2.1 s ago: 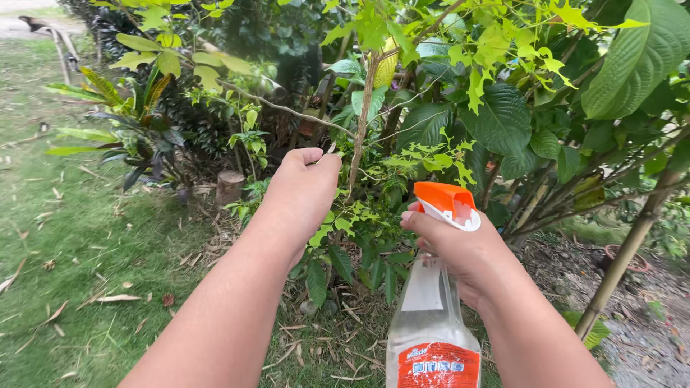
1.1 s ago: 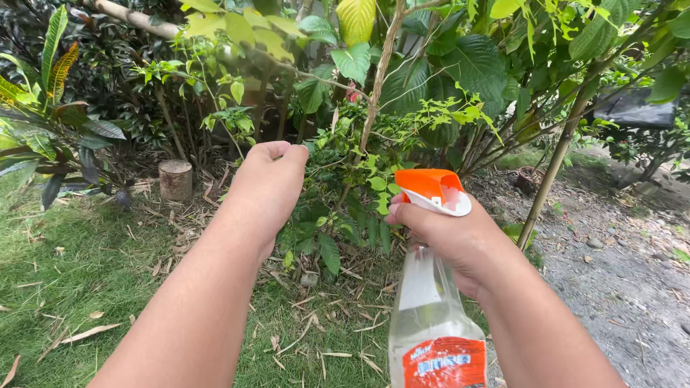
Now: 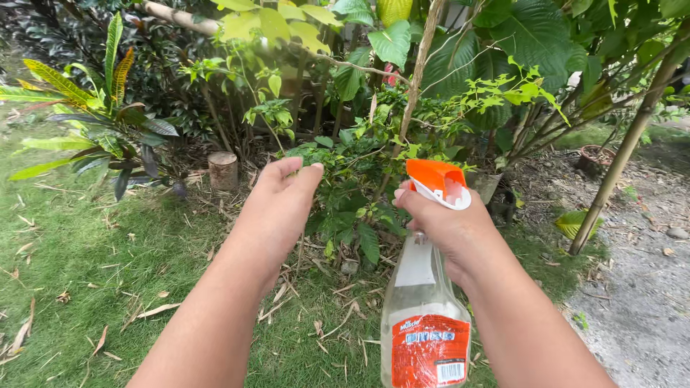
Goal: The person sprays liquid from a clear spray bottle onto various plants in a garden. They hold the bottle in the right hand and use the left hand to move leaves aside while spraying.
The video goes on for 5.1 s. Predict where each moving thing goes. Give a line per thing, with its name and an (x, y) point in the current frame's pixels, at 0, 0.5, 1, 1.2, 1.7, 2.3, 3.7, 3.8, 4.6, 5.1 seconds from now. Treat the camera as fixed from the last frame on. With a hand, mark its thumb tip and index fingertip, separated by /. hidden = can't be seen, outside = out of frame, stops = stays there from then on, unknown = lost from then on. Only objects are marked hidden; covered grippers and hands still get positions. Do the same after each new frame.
clear spray bottle with orange nozzle: (425, 285) (405, 283) (386, 283) (375, 291) (370, 299) (358, 293) (344, 289) (345, 288) (348, 285) (357, 280)
left hand: (317, 167)/(295, 166) (310, 198)/(283, 163) (307, 194)/(293, 158) (307, 198)/(292, 162) (310, 221)/(289, 165) (302, 226)/(281, 176) (299, 218)/(277, 175) (299, 220)/(277, 178) (299, 212)/(277, 167) (304, 211)/(285, 167)
right hand: (398, 198)/(404, 192) (378, 202)/(384, 194) (378, 194)/(385, 192) (367, 201)/(376, 199) (351, 207)/(359, 208) (347, 208)/(354, 208) (315, 206)/(327, 199) (314, 207)/(326, 203) (319, 214)/(336, 202) (339, 200)/(353, 195)

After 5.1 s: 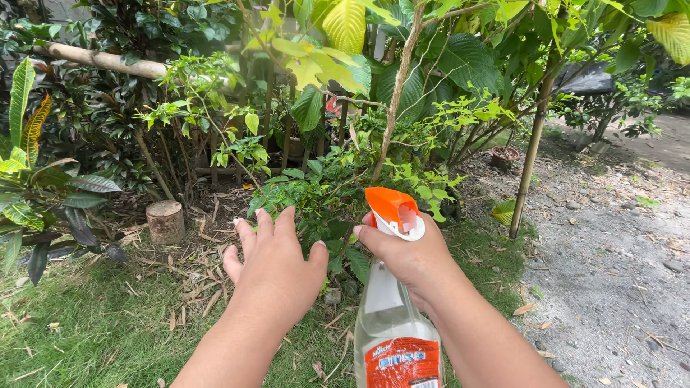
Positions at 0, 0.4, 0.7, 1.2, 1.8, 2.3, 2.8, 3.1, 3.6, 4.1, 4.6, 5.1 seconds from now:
clear spray bottle with orange nozzle: (392, 306) (413, 316) (426, 324) (444, 307) (447, 275) (469, 277) (396, 242) (448, 263) (452, 265) (458, 256) (467, 258) (471, 294)
left hand: (318, 248)/(283, 206) (328, 244)/(294, 203) (338, 245)/(305, 205) (348, 243)/(316, 201) (351, 242)/(320, 198) (346, 289)/(319, 252) outside/(249, 369) (249, 366)/(214, 331) (378, 168)/(318, 115) (368, 174)/(309, 127) (379, 168)/(321, 122) (383, 172)/(324, 126)
right hand: (357, 230)/(365, 221) (383, 241)/(388, 233) (399, 250)/(407, 242) (420, 221)/(427, 216) (430, 193)/(441, 180) (439, 185)/(453, 176) (407, 155)/(424, 134) (433, 175)/(447, 157) (429, 170)/(439, 164) (443, 172)/(455, 155) (455, 153)/(463, 150) (453, 203)/(461, 196)

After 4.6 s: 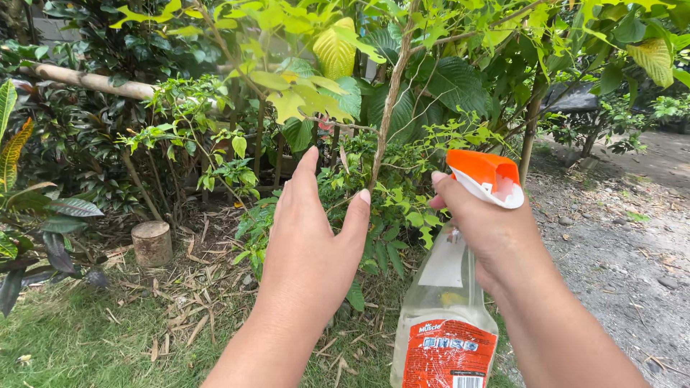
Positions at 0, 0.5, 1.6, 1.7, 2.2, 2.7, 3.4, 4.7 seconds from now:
clear spray bottle with orange nozzle: (453, 286) (459, 321) (488, 321) (486, 316) (471, 311) (463, 306) (473, 299) (481, 288)
left hand: (360, 199)/(303, 153) (365, 202)/(307, 157) (372, 208)/(319, 162) (372, 206)/(318, 161) (366, 212)/(314, 164) (352, 199)/(299, 156) (340, 199)/(285, 160) (333, 197)/(278, 154)
right hand: (437, 181)/(445, 177) (438, 228)/(446, 221) (478, 230)/(491, 223) (470, 226)/(482, 217) (454, 212)/(462, 207) (450, 217)/(457, 208) (467, 200)/(480, 190) (476, 198)/(486, 187)

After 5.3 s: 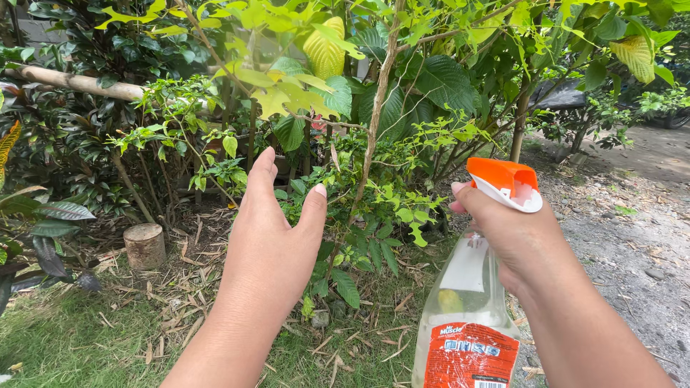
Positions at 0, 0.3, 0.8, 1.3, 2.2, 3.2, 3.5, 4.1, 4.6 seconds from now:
clear spray bottle with orange nozzle: (473, 291) (478, 292) (480, 281) (488, 285) (475, 290) (456, 279) (443, 293) (460, 296) (449, 277)
left hand: (318, 190)/(263, 152) (317, 190)/(261, 152) (320, 189)/(264, 150) (323, 191)/(270, 152) (322, 196)/(267, 151) (282, 196)/(219, 155) (288, 200)/(226, 158) (300, 184)/(248, 143) (291, 183)/(240, 142)
right hand: (457, 191)/(469, 176) (457, 192)/(467, 180) (474, 187)/(489, 171) (472, 191)/(488, 178) (459, 192)/(469, 182) (452, 186)/(464, 166) (439, 197)/(451, 181) (447, 191)/(457, 187) (447, 181)/(456, 168)

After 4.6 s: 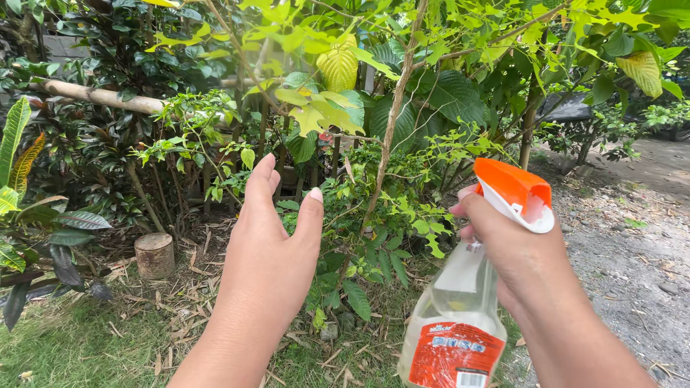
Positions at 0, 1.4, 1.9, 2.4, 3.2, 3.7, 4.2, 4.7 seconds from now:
clear spray bottle with orange nozzle: (467, 291) (458, 274) (464, 279) (460, 286) (446, 297) (456, 299) (444, 293) (430, 295)
left hand: (314, 196)/(263, 156) (296, 196)/(239, 157) (296, 194)/(237, 154) (285, 193)/(226, 155) (285, 198)/(225, 157) (286, 198)/(227, 157) (286, 196)/(226, 154) (280, 201)/(224, 162)
right hand: (464, 196)/(472, 183) (449, 183)/(461, 165) (448, 185)/(459, 169) (440, 190)/(452, 176) (426, 207)/(433, 197) (424, 206)/(432, 198) (419, 201)/(428, 188) (403, 203)/(410, 191)

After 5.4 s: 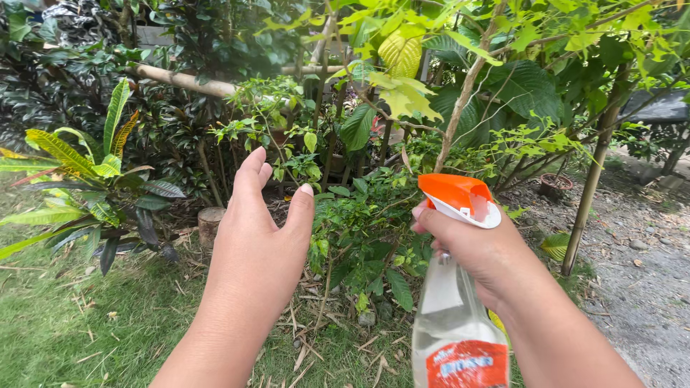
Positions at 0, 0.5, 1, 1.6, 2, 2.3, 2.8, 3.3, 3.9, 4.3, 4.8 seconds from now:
clear spray bottle with orange nozzle: (454, 306) (418, 297) (387, 287) (369, 289) (368, 282) (362, 283) (338, 273) (338, 260) (325, 263) (320, 277) (280, 273)
left hand: (305, 193)/(253, 149) (280, 230)/(234, 181) (277, 247)/(227, 190) (223, 254)/(165, 201) (213, 257)/(156, 204) (184, 235)/(123, 184) (202, 223)/(155, 180) (222, 191)/(191, 149) (251, 177)/(238, 136) (265, 179)/(260, 137) (262, 182)/(270, 140)
right hand: (415, 211)/(421, 202) (384, 200)/(390, 196) (352, 197)/(363, 187) (336, 199)/(346, 189) (334, 201)/(343, 187) (324, 195)/(331, 182) (308, 195)/(314, 182) (322, 184)/(329, 178) (319, 191)/(329, 187) (319, 202)/(330, 200) (301, 204)/(317, 202)

